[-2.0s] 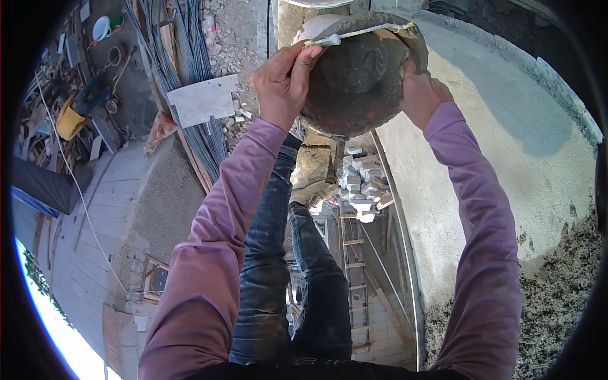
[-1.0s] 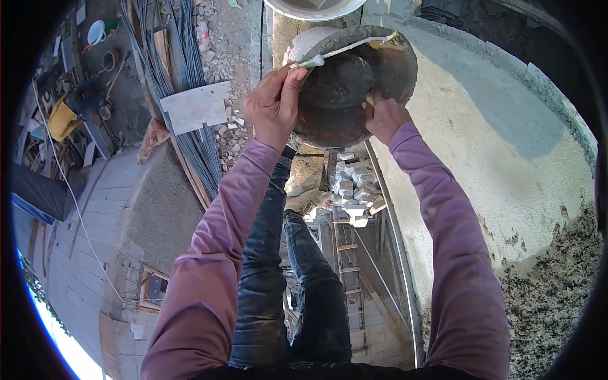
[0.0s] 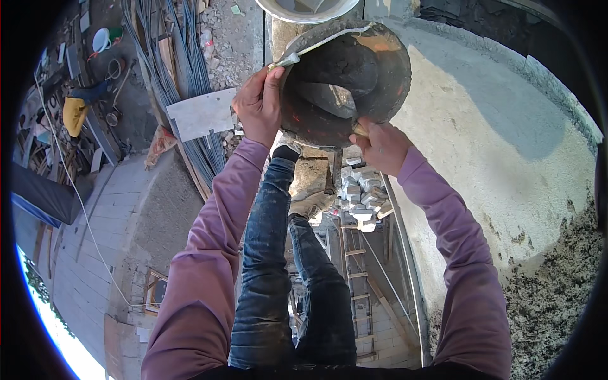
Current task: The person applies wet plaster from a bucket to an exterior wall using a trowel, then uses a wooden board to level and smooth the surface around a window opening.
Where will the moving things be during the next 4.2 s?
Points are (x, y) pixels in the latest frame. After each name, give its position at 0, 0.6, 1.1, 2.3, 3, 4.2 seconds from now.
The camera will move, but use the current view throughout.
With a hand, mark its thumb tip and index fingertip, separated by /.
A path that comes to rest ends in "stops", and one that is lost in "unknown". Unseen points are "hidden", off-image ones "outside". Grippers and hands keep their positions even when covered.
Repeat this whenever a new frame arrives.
plaster bucket with rope handle: (343, 84) (338, 89) (341, 86) (342, 81) (320, 82) (273, 77)
wooden-handled trowel: (344, 112) (346, 110) (382, 71) (361, 95) (336, 97) (346, 173)
left hand: (276, 70)/(270, 68) (290, 76)/(285, 72) (297, 77)/(291, 71) (302, 81)/(296, 75) (234, 79)/(235, 77) (221, 84)/(212, 65)
right hand: (351, 120)/(356, 112) (363, 117)/(363, 104) (385, 89)/(386, 74) (369, 107)/(371, 100) (353, 116)/(354, 104) (350, 216)/(358, 202)

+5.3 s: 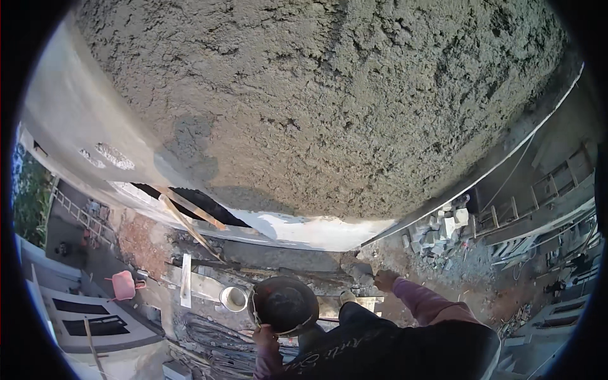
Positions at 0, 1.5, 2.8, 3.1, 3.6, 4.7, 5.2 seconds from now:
plaster bucket with rope handle: (283, 305) (308, 322) (203, 318) (202, 328) (200, 331) (184, 332) (184, 327)
wooden-handled trowel: (366, 274) (332, 301) (248, 287) (207, 307) (254, 76) (180, 206) (224, 277)
left hand: (267, 323)/(266, 323) (276, 322)/(284, 330) (192, 322)/(194, 327) (185, 334)/(185, 337) (190, 338)/(190, 340) (180, 337)/(179, 337) (181, 328)/(180, 326)
right hand: (374, 282)/(377, 277) (345, 299)/(342, 293) (265, 288)/(266, 278) (230, 304)/(227, 290) (272, 104)/(281, 110) (174, 188)/(188, 192) (242, 279)/(238, 270)

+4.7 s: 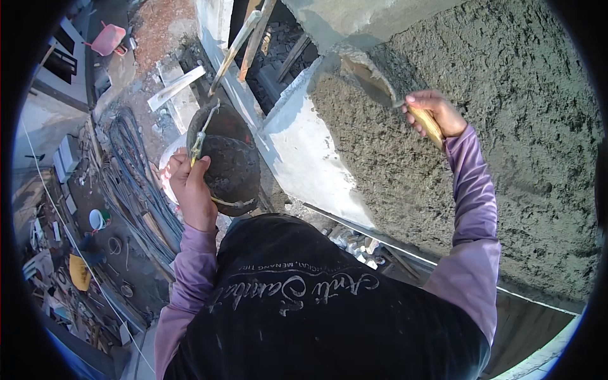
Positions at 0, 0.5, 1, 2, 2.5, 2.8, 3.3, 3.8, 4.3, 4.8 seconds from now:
plaster bucket with rope handle: (219, 160) (237, 160) (265, 161) (317, 197) (283, 208) (272, 211) (349, 236) (326, 252) (322, 255) (367, 258)
wooden-handled trowel: (391, 97) (297, 149) (329, 143) (310, 192) (415, 206) (524, 180) (332, 218) (409, 252) (433, 243) (363, 245)
left hand: (203, 159)/(203, 159) (231, 157)/(232, 154) (233, 145)/(226, 153) (281, 191)/(281, 188) (252, 206)/(249, 209) (246, 208)/(240, 210) (334, 232)/(331, 233) (297, 250)/(294, 245) (305, 252)/(303, 254) (341, 256)/(340, 244)
right hand: (416, 94)/(413, 107) (313, 168)/(316, 159) (366, 171)/(373, 158) (318, 196)/(321, 193) (456, 224)/(455, 215) (525, 193)/(515, 195) (334, 228)/(336, 221) (432, 268)/(435, 255) (439, 262)/(442, 260) (375, 258)/(380, 253)

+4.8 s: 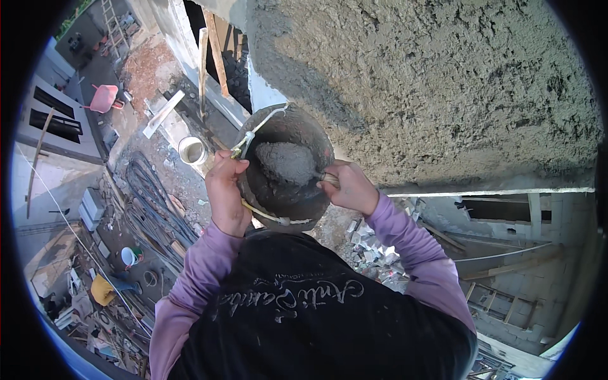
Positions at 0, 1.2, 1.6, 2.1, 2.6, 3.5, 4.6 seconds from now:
plaster bucket with rope handle: (284, 168) (304, 174) (274, 185) (262, 174) (327, 187) (281, 180) (345, 193)
wooden-handled trowel: (300, 168) (324, 185) (351, 169) (521, 141) (333, 203) (406, 201) (344, 214)
left hand: (237, 162)/(235, 149) (298, 176)/(303, 175) (240, 169)/(236, 170) (235, 166)/(235, 170) (310, 178)/(310, 177) (255, 178)/(260, 167) (355, 190)/(346, 191)
right hand: (324, 183)/(331, 178) (327, 190)/(333, 187) (398, 198)/(408, 182) (530, 160)/(522, 164) (352, 209)/(353, 201) (447, 209)/(447, 207) (345, 214)/(346, 209)

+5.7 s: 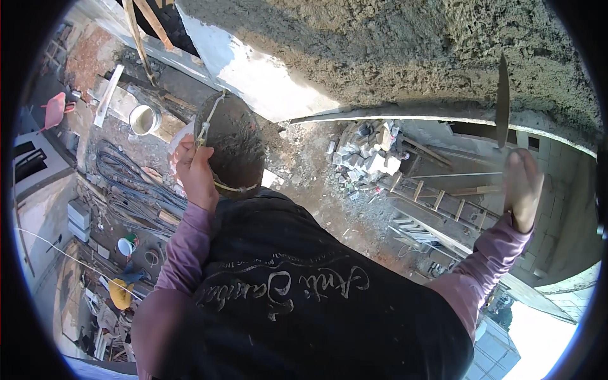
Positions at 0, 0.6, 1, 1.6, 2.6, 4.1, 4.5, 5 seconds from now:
plaster bucket with rope handle: (224, 146) (284, 132) (228, 139) (229, 133) (249, 134) (236, 120) (210, 130) (169, 158)
wooden-handled trowel: (503, 128) (316, 144) (366, 175) (422, 109) (306, 131) (293, 119) (248, 125) outside
left hand: (208, 146)/(205, 139) (297, 148)/(287, 149) (192, 143)/(189, 143) (210, 129)/(208, 133) (208, 133)/(209, 141) (267, 115)/(249, 122) (145, 140)/(157, 151) (124, 177)/(135, 186)
right hand: (515, 151)/(507, 159) (317, 148)/(322, 142) (426, 199)/(438, 183) (456, 150)/(462, 136) (354, 160)/(359, 138) (290, 118)/(285, 110) (286, 140)/(291, 120) outside

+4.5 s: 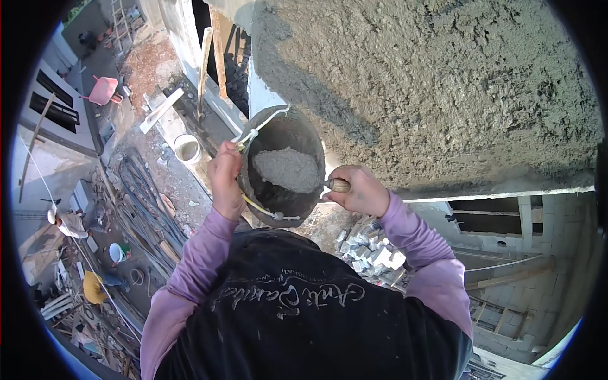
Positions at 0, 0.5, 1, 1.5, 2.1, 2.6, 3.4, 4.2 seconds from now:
plaster bucket with rope handle: (281, 166) (241, 175) (308, 175) (313, 157) (265, 173) (271, 177) (270, 138) (244, 67)
wooden-handled trowel: (304, 175) (444, 63) (330, 190) (317, 188) (379, 174) (556, 193) (290, 162) (268, 109)
left hand: (230, 152)/(235, 164) (198, 170)/(203, 182) (300, 165)/(289, 173) (337, 148)/(316, 152) (218, 159)/(223, 159) (245, 162)/(242, 170) (266, 123)/(260, 126) (234, 67)/(228, 66)
right hand: (329, 192)/(335, 180) (465, 70)/(461, 84) (334, 199)/(339, 194) (317, 188)/(318, 185) (436, 201)/(445, 184) (559, 212)/(550, 216) (298, 178)/(296, 168) (268, 118)/(272, 119)

